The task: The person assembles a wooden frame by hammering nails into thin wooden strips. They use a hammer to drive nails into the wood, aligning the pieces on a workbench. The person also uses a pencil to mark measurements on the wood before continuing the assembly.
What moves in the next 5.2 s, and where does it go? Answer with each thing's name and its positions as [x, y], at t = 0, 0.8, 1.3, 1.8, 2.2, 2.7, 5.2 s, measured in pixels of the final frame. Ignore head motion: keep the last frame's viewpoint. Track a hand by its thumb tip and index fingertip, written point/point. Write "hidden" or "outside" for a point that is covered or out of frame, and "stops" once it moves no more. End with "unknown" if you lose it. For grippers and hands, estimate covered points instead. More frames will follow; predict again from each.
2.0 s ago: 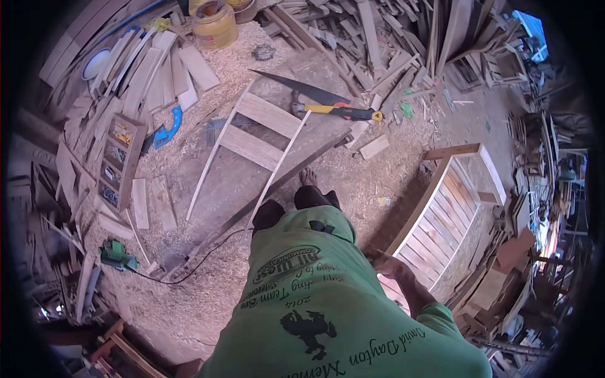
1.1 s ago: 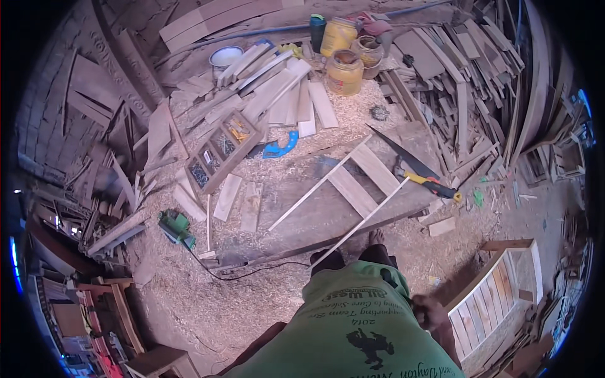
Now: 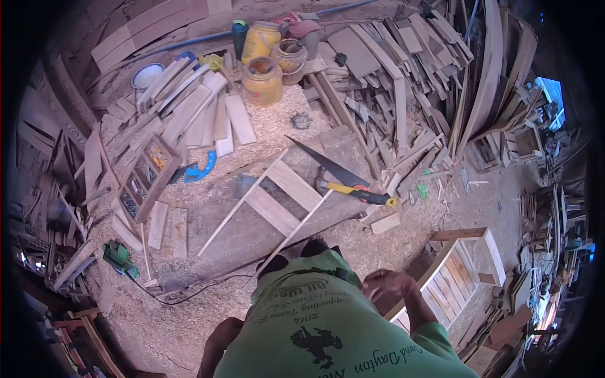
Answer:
ladder-like wooden frame: [269, 210] [271, 214] [262, 243] [260, 249] [259, 232] [247, 218] [251, 207]
hand saw with orange and black handle: [340, 173] [337, 173] [341, 172] [344, 175] [353, 169] [340, 151] [307, 140]
thin wooden strip: [146, 250] [146, 250] [146, 250] [146, 250] [146, 250] [146, 250] [208, 243]
left hand: [251, 331]/[248, 330] [251, 207]/[239, 201] [246, 226]/[243, 228] [252, 223]/[245, 225] [255, 203]/[248, 205] [238, 194]/[232, 198] [221, 242]/[221, 229]
right hand: [365, 284]/[361, 287] [374, 214]/[374, 198] [355, 220]/[360, 211] [377, 195]/[390, 195] [395, 184]/[402, 183] [392, 170]/[398, 167] [195, 280]/[203, 210]

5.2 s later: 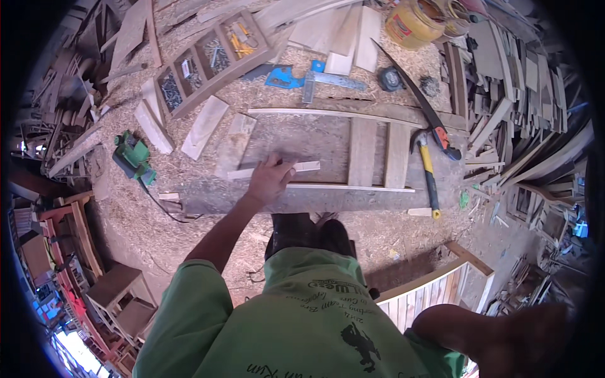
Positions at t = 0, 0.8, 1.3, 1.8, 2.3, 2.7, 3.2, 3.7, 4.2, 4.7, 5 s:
yellow pencil: hidden [371, 177] [366, 186] [349, 196] [347, 196] [347, 197] [353, 202] [385, 158] [376, 124] [378, 126] [372, 125]
thin wooden strip: [274, 170] [310, 178] [313, 181] [310, 180] [310, 180] [310, 180] [309, 180] [310, 119] [317, 111] stops
left hand: [289, 175]/[297, 159] [318, 179]/[323, 170] [319, 182]/[323, 172] [318, 181]/[324, 173] [318, 182]/[323, 173] [319, 183]/[325, 174] [317, 187]/[326, 177] [313, 133]/[324, 116] [319, 132]/[332, 113] stops

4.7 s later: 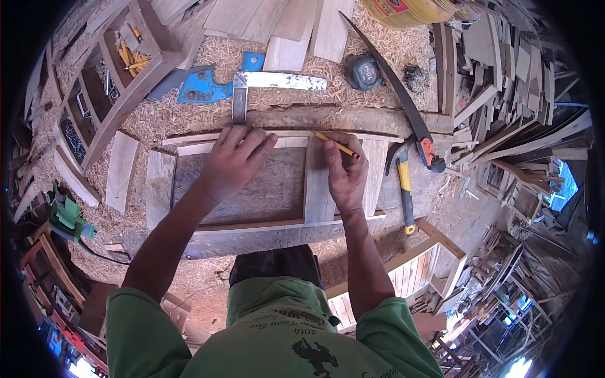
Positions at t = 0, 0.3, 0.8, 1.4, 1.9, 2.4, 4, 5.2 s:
ladder-like wooden frame: [298, 178] [298, 178] [298, 178] [298, 178] [298, 178] [298, 178] [298, 178] [310, 189]
yellow pencil: [337, 145] [328, 144] [313, 143] [313, 143] [314, 141] [338, 159] hidden hidden
thin wooden strip: [242, 145] [243, 144] [240, 144] [240, 143] [239, 144] [217, 167] [122, 237] [122, 237]
short flat wooden slat: [122, 171] [122, 171] [122, 171] [122, 171] [122, 171] [122, 171] [168, 189] [243, 222]
left hand: [257, 157]/[274, 136] [258, 159]/[273, 137] [258, 156]/[273, 136] [259, 156]/[273, 136] [260, 154]/[273, 136] [237, 175]/[238, 154] [175, 188]/[169, 172] [250, 238]/[246, 216]
right hand: [329, 143]/[326, 137] [319, 145]/[317, 138] [305, 145]/[302, 137] [305, 145]/[302, 138] [306, 144]/[303, 136] [330, 157]/[324, 149] outside/[542, 334] [320, 189]/[370, 175]

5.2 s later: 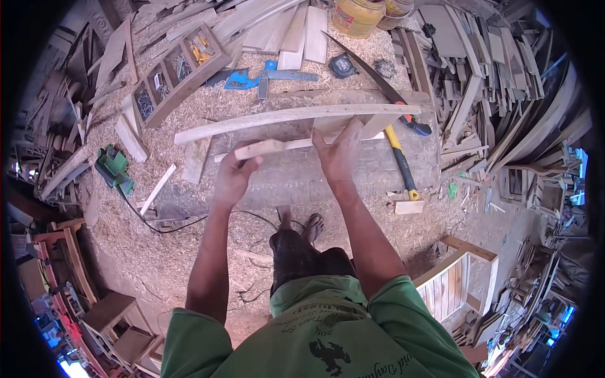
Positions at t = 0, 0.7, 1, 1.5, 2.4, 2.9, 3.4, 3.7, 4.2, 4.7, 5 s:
ladder-like wooden frame: [307, 128] [307, 132] [308, 130] [301, 131] [313, 125] [309, 132] [319, 134] [328, 130] [327, 126] [324, 130] [320, 131]
yellow and black claw hammer: [399, 156] [399, 156] [399, 156] [399, 156] [400, 150] [394, 160] [417, 179] [412, 216] [332, 179] [322, 174] [319, 174]
short flat wooden slat: [259, 151] [283, 136] [286, 131] [283, 136] [287, 131] [280, 137] [292, 142] [298, 135] [298, 134] [295, 137] [291, 139]
left hand: [263, 160]/[262, 145] [279, 147]/[280, 136] [280, 147]/[282, 134] [280, 143]/[281, 133] [278, 125]/[283, 109] [272, 131]/[280, 114] [300, 136]/[297, 121] [309, 129]/[304, 116] [305, 127]/[301, 114] [305, 131]/[302, 118] [298, 132]/[295, 119]
right hand: [316, 133]/[350, 116] [326, 156]/[347, 130] [297, 139]/[301, 108] [293, 136]/[300, 118] [400, 169]/[416, 158] [394, 181]/[400, 179] [410, 180]/[410, 184] [407, 207]/[406, 212] [323, 178]/[329, 177] [314, 170]/[320, 169] [314, 173]/[319, 171]

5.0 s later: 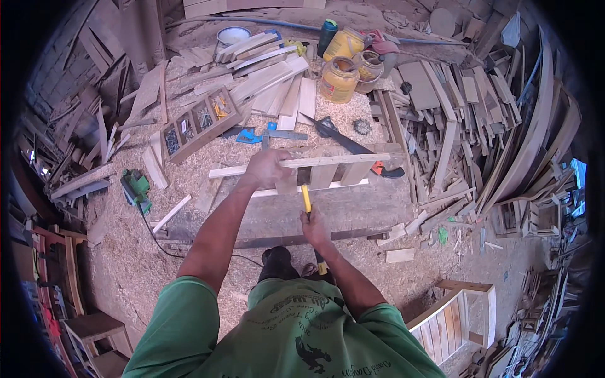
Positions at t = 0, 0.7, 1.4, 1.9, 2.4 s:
ladder-like wooden frame: [307, 174] [300, 175] [288, 177] stops
yellow and black claw hammer: [309, 214] [333, 206] [338, 184] [340, 180] [333, 177]
left hand: [291, 173]/[290, 165] [296, 177]/[296, 166] [180, 144]/[181, 142] [178, 146]/[177, 146] [183, 129]/[184, 126]
right hand: [304, 210]/[309, 211] [321, 197]/[329, 195] [329, 174]/[336, 170] [327, 170]/[338, 168] [322, 167]/[326, 171]

